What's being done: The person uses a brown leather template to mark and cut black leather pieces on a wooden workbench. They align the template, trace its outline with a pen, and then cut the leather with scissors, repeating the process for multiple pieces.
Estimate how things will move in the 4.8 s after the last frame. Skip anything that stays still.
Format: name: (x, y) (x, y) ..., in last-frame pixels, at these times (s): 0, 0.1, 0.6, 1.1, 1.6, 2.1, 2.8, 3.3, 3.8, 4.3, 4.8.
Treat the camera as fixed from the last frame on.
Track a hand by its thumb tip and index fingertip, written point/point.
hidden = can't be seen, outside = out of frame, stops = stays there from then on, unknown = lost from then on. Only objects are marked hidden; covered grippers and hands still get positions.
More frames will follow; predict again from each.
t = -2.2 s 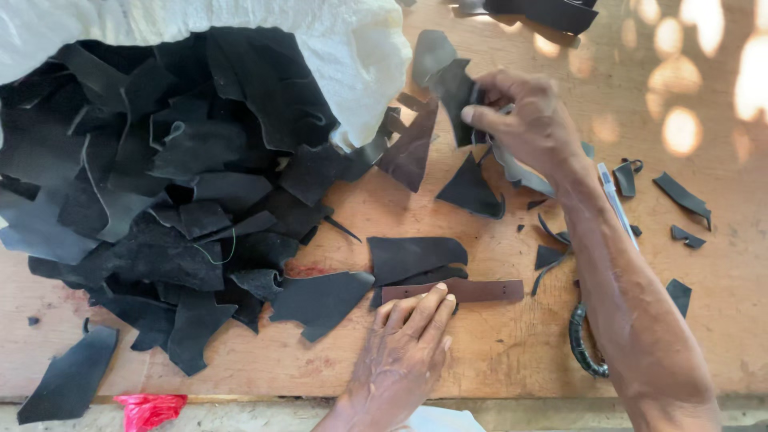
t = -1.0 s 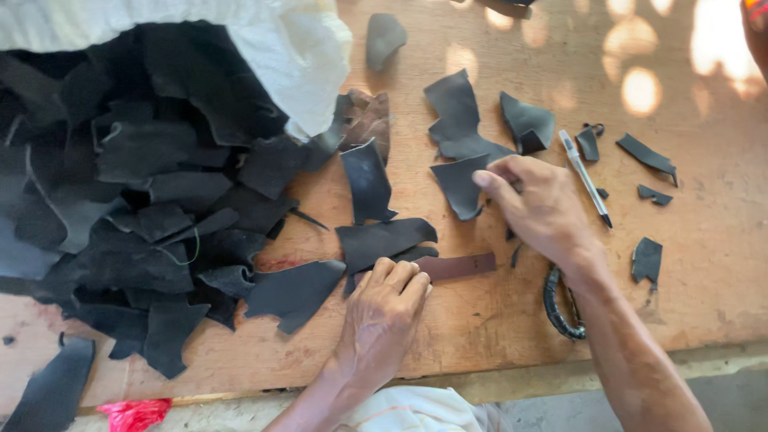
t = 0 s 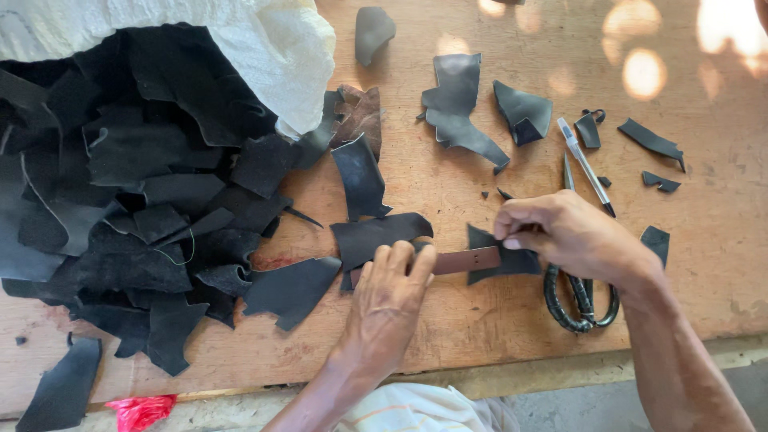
brown leather template strip: (432, 264) (413, 258) (385, 244) (367, 242) (353, 238) (373, 225) (445, 227) (462, 227) (467, 225) (414, 225) (416, 230)
triangular black leather scrap: (498, 257) (462, 253) (434, 257) (412, 255) (399, 250) (428, 244) (478, 249) (474, 221) (481, 251) (443, 254) (446, 260)
left hand: (423, 280)/(431, 250) (397, 275)/(400, 250) (366, 276)/(368, 242) (349, 282)/(350, 237) (332, 260)/(341, 211) (362, 256)/(364, 205) (418, 258)/(436, 184) (433, 262)/(435, 195) (444, 265)/(452, 201) (399, 247)/(395, 205) (403, 268)/(404, 217)
right hand: (504, 248)/(498, 234) (479, 236)/(466, 226) (456, 273)/(459, 216) (431, 264)/(439, 222) (418, 258)/(422, 213) (450, 250)/(467, 176) (533, 240)/(531, 198) (526, 236)/(527, 195) (538, 240)/(538, 200) (494, 236)/(494, 205) (496, 241)/(496, 215)

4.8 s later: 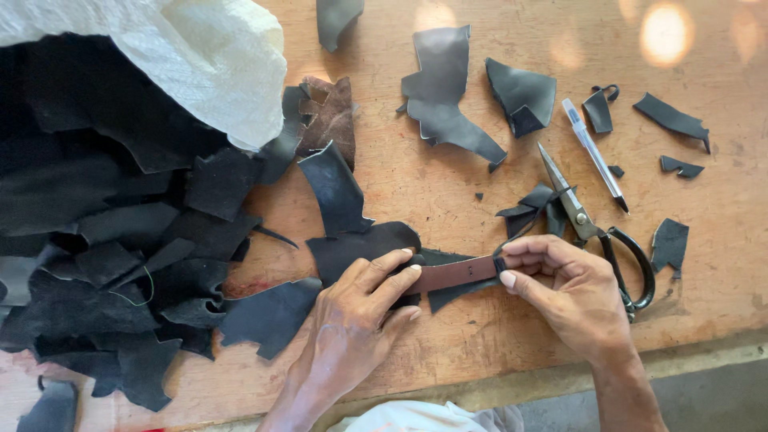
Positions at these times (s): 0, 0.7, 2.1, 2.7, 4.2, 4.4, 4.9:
brown leather template strip: (427, 278) (412, 287) (575, 285) (615, 274) (657, 273) (686, 281) (727, 299)
triangular black leather scrap: (456, 283) (536, 243) (695, 171) stops
notched black leather scrap: (334, 188) (334, 188) (550, 155) (608, 148) outside outside outside
black-handled scissors: (581, 218) (594, 197) outside stops
left hand: (417, 315)/(415, 267) (415, 320)/(413, 282) (577, 334)/(577, 271) (625, 316)/(622, 255) (627, 290)/(644, 249) (653, 300)/(677, 247) (676, 311)/(710, 270)
right hand: (505, 275)/(505, 247) (568, 247)/(577, 217) (551, 129)/(583, 107) (662, 150)/(684, 131) outside outside outside

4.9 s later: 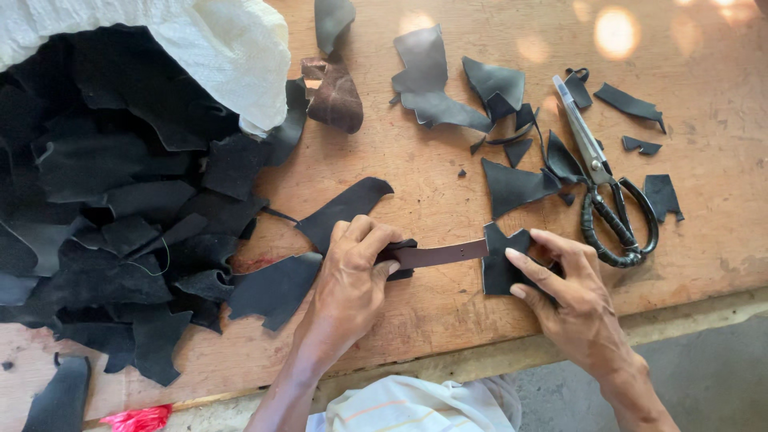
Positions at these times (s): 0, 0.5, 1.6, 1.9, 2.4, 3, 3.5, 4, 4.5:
brown leather template strip: (415, 257) (432, 248) (459, 235) (460, 235) (470, 241) (483, 256) (481, 271) (477, 282) (475, 288)
notched black leather scrap: (509, 263) (501, 267) (498, 243) (501, 240) (511, 248) (520, 259) (515, 272) (511, 283) (509, 289)
left hand: (394, 266)/(402, 240) (410, 257)/(419, 233) (440, 254)/(447, 211) (429, 263)/(444, 221) (450, 262)/(458, 227) (459, 278)/(467, 242) (461, 289)/(466, 257) (458, 302)/(462, 269) (454, 308)/(460, 275)
right hand: (513, 293)/(511, 252) (514, 276)/(519, 242) (507, 269)/(535, 241) (508, 267)/(544, 217) (513, 275)/(538, 219) (517, 293)/(515, 223) (510, 299)/(508, 238) (495, 306)/(499, 257) (500, 317)/(497, 264)

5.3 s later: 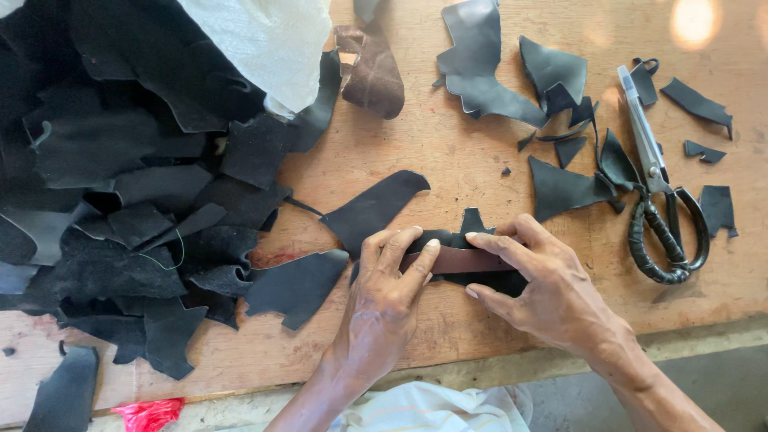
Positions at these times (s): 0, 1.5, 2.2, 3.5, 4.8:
brown leather template strip: (449, 260) (480, 246) (463, 247) (412, 241) (458, 230)
notched black leather scrap: (482, 264) (516, 241) (495, 235) (442, 227) (489, 218)
left hand: (420, 280)/(436, 244) (460, 275)/(458, 245) (448, 269)/(447, 244) (397, 259)/(396, 230) (439, 248)/(441, 219)
right hand: (472, 290)/(471, 235) (525, 286)/(555, 227) (491, 227)/(506, 188) (422, 200)/(412, 184) (461, 194)/(442, 192)

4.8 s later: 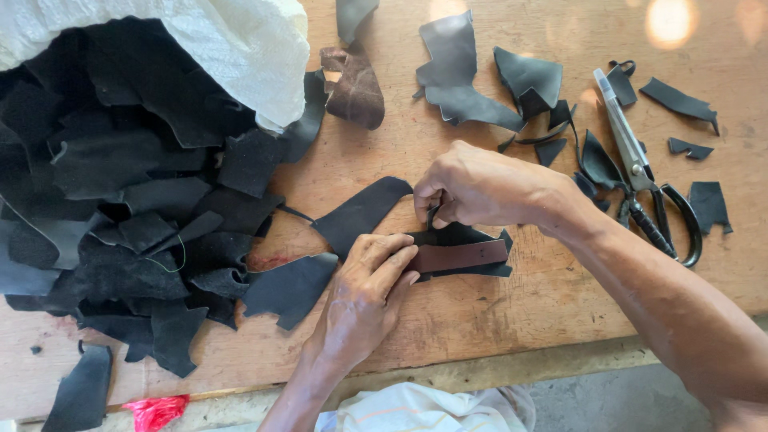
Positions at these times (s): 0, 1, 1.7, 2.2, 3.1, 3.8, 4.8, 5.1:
brown leather template strip: (436, 258) (467, 254) (460, 255) (478, 243) (488, 224) (494, 207) stops
notched black leather scrap: (470, 244) (500, 241) (500, 240) (511, 221) (521, 200) (520, 170) (527, 169) (528, 178)
left hand: (416, 277)/(416, 246) (428, 295)/(455, 250) (458, 329)/(451, 267) (488, 314)/(470, 255) (489, 295)/(478, 238) (500, 274)/(490, 219) (482, 257)/(473, 194) (450, 268)/(462, 179)
right hand: (439, 219)/(419, 216) (470, 220)/(453, 213) (468, 219)/(448, 208) (477, 210)/(464, 194) (482, 197)/(471, 178) (511, 223)/(493, 194) (549, 203)/(538, 155) (581, 215)/(582, 168)

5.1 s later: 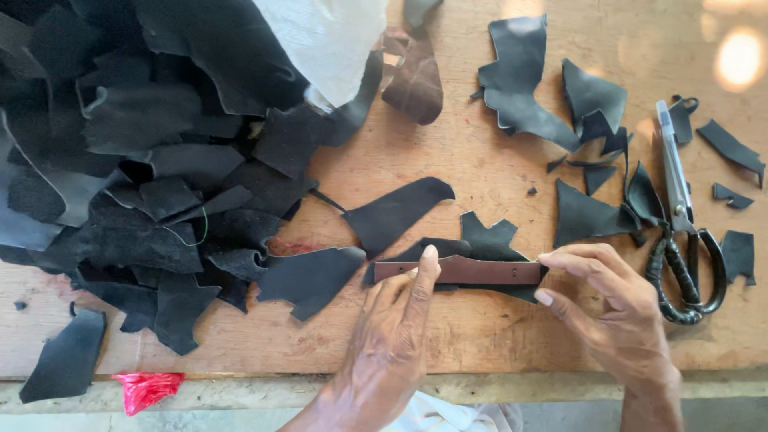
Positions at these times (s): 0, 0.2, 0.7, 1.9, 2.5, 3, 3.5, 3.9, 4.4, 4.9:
brown leather template strip: (456, 271) (456, 272) (444, 278) (431, 281) (432, 278) (440, 276) (443, 273) (446, 271) (448, 268) (452, 264)
notched black leather scrap: (496, 250) (495, 251) (482, 256) (472, 260) (469, 258) (478, 255) (483, 252) (486, 250) (490, 246) (493, 242)
left hand: (406, 326)/(429, 251) (408, 330)/(438, 258) (401, 328)/(433, 272) (393, 324)/(425, 282) (395, 322)/(425, 279) (403, 318)/(432, 279) (401, 319)/(436, 275) (408, 313)/(440, 271) (413, 311)/(441, 268) (413, 309)/(446, 263)
right hand: (538, 296)/(546, 254) (521, 313)/(543, 254) (520, 315)/(543, 272) (481, 317)/(503, 256) (495, 312)/(517, 258) (506, 316)/(529, 249) (513, 312)/(535, 248) (516, 311)/(538, 246) (521, 310)/(562, 242) (492, 319)/(489, 270)

